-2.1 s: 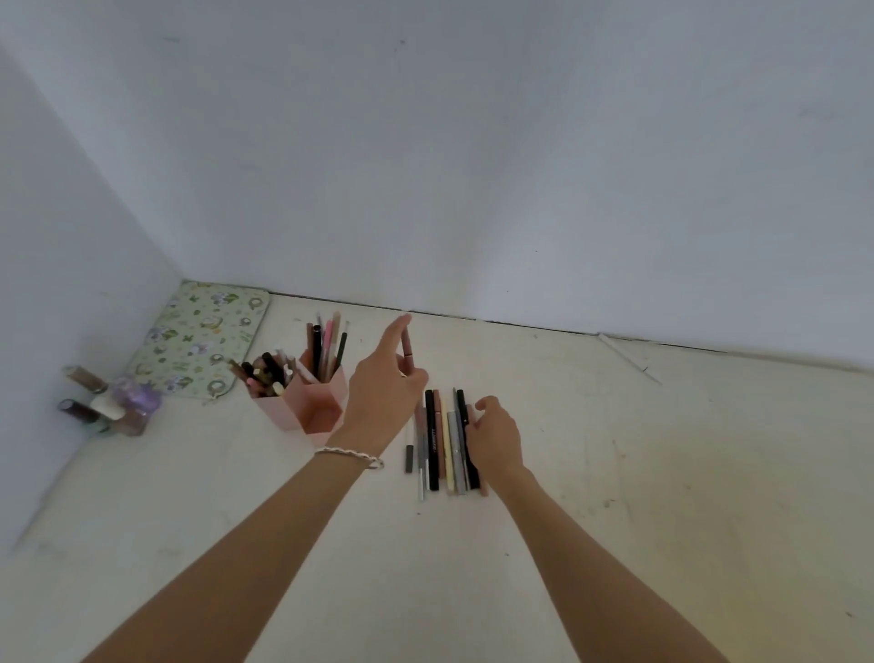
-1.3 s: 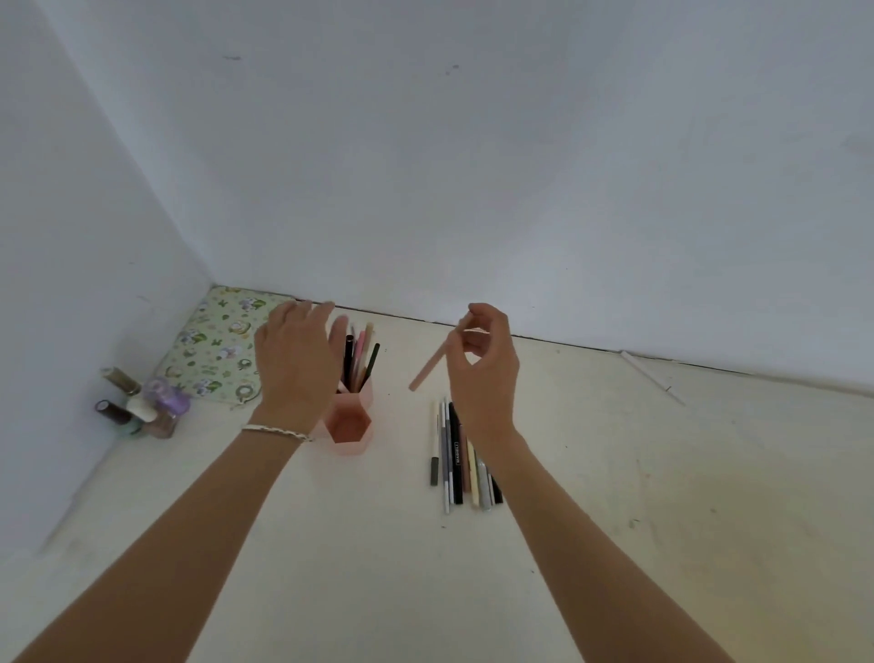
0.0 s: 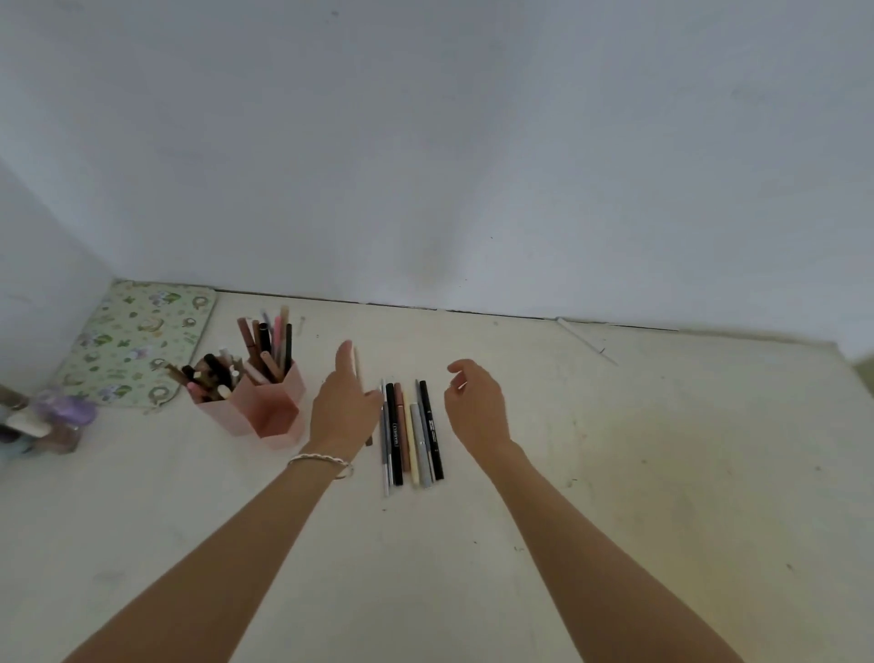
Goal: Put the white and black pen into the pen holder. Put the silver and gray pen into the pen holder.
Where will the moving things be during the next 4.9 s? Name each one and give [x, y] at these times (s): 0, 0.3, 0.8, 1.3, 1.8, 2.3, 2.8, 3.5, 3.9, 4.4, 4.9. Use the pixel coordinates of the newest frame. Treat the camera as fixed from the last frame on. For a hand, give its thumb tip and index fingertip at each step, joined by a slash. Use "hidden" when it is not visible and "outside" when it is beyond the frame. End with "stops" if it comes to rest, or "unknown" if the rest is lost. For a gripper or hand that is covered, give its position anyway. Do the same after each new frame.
white pen with gray cap: [361, 385] [361, 372] [202, 270] [159, 266] hidden hidden hidden hidden hidden hidden hidden
black pen: [430, 429] [424, 420] [396, 362] [303, 318] [222, 308] hidden hidden hidden hidden hidden hidden
slim silver pen: [385, 440] [385, 440] [385, 440] [385, 440] [385, 440] [385, 440] [385, 402] [345, 331] [213, 279] hidden hidden
thin gray pen: [423, 429] [423, 429] [423, 429] [423, 429] [423, 429] [423, 429] [423, 429] [429, 412] [392, 329] [276, 311] hidden
left hand: [372, 393]/[349, 343] [371, 369]/[365, 314] [227, 282]/[207, 234] [200, 273]/[169, 231] [205, 279]/[214, 271] [272, 311]/[279, 303] [395, 425]/[374, 407] [346, 320]/[330, 259] [209, 253]/[174, 205] [210, 289]/[209, 267] [318, 330]/[326, 312]
right hand: [459, 386]/[450, 369] [434, 410]/[431, 398] [424, 343]/[443, 306] [391, 306]/[416, 272] [349, 316]/[373, 276] [356, 339]/[343, 303] [481, 367]/[472, 337] [432, 408]/[434, 383] [402, 319]/[415, 299] [306, 320]/[331, 269] [377, 339]/[376, 299]

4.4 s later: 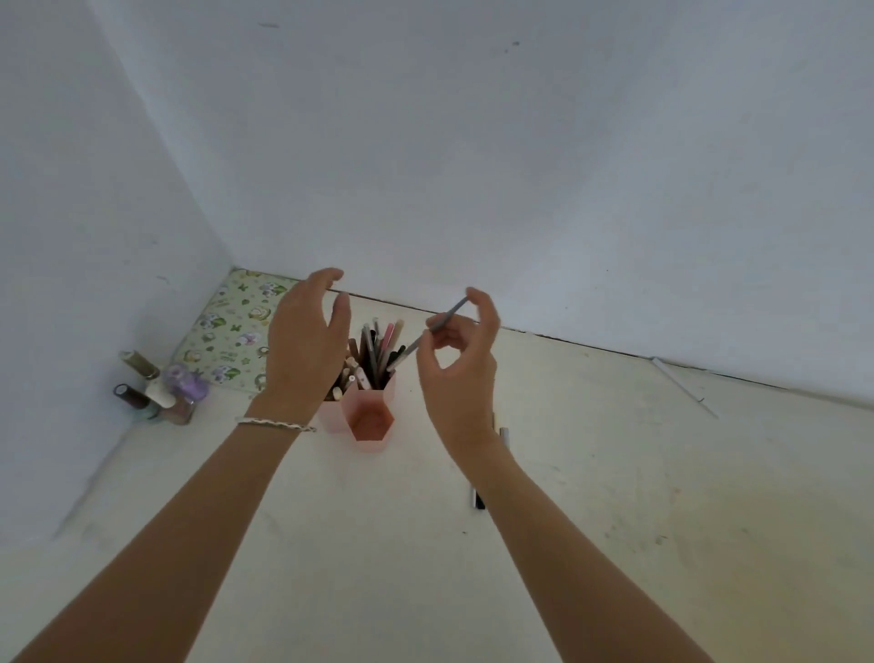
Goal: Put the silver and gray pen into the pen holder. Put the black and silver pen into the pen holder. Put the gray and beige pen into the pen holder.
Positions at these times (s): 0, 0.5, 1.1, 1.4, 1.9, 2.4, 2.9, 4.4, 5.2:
black pen: [479, 499] [479, 499] [490, 435] [487, 432] [459, 347] [369, 340] [370, 360] hidden hidden
thick silver pen: [504, 439] [504, 439] [504, 439] [504, 439] [528, 467] [467, 366] [375, 371] hidden hidden
slim gray and silver pen: [474, 496] [474, 496] [474, 496] [474, 496] [474, 496] [474, 496] [474, 496] [434, 308] hidden
beige pen: [509, 478] [509, 478] [509, 478] [509, 478] [509, 478] [509, 478] [509, 478] [549, 379] [434, 328]
left hand: [341, 294]/[339, 272] [440, 348]/[450, 331] [491, 434]/[474, 422] [490, 410]/[469, 390] [452, 323]/[445, 271] [365, 333]/[367, 300] [319, 309]/[330, 272] [410, 319]/[378, 216] [316, 277]/[317, 256]
right hand: [427, 335]/[464, 291] [488, 362]/[493, 322] [567, 430]/[561, 404] [558, 442]/[549, 419] [512, 455]/[514, 426] [469, 353]/[495, 320] [385, 378]/[385, 356] [541, 399]/[554, 355] [437, 328]/[470, 294]

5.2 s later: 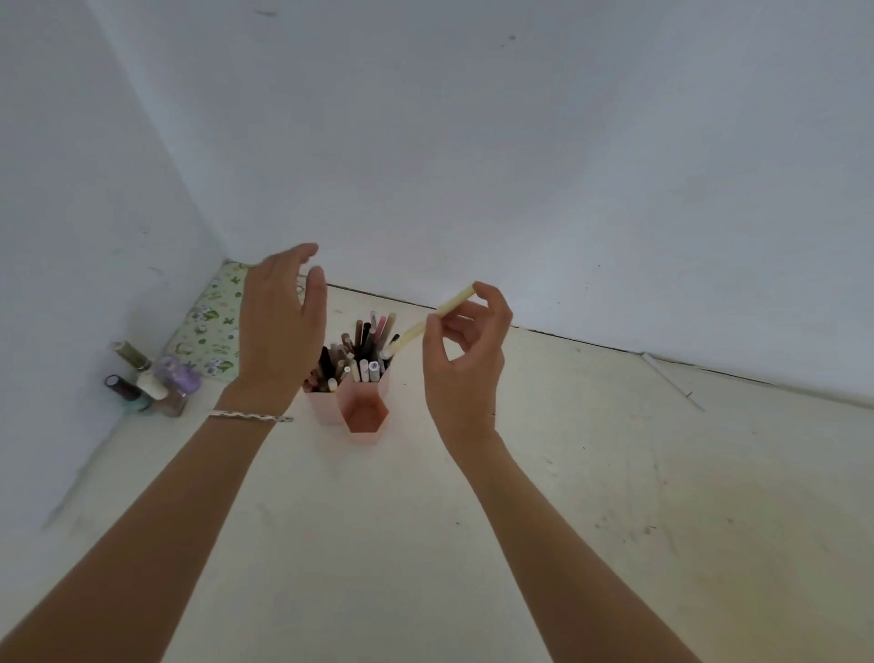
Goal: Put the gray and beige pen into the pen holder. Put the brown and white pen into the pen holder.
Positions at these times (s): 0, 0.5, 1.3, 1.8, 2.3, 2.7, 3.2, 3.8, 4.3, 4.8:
reddish-brown pen: [495, 442] [495, 442] [612, 381] [650, 358] [510, 289] [368, 294] hidden hidden hidden hidden
white pen: [673, 381] [673, 381] [673, 381] [659, 388] [540, 290] [500, 311] [470, 325] [379, 332] hidden hidden
pink hexagonal pen holder: [352, 403] [352, 403] [352, 403] [352, 403] [352, 403] [352, 403] [352, 403] [352, 403] [352, 403] [345, 369]
left hand: [313, 268]/[314, 248] [349, 294]/[358, 270] [595, 376]/[586, 337] [625, 349]/[618, 299] [483, 271]/[476, 230] [364, 292]/[361, 268] [368, 293]/[355, 320] [260, 251]/[284, 262] [331, 320]/[305, 277] [327, 357]/[318, 326]
right hand: [434, 320]/[467, 286] [407, 350]/[403, 340] [660, 410]/[653, 387] [665, 400]/[657, 380] [538, 305]/[551, 257] [501, 315]/[523, 267] [476, 326]/[502, 287] [391, 339]/[386, 333] [426, 341]/[422, 312] [344, 399]/[372, 387]

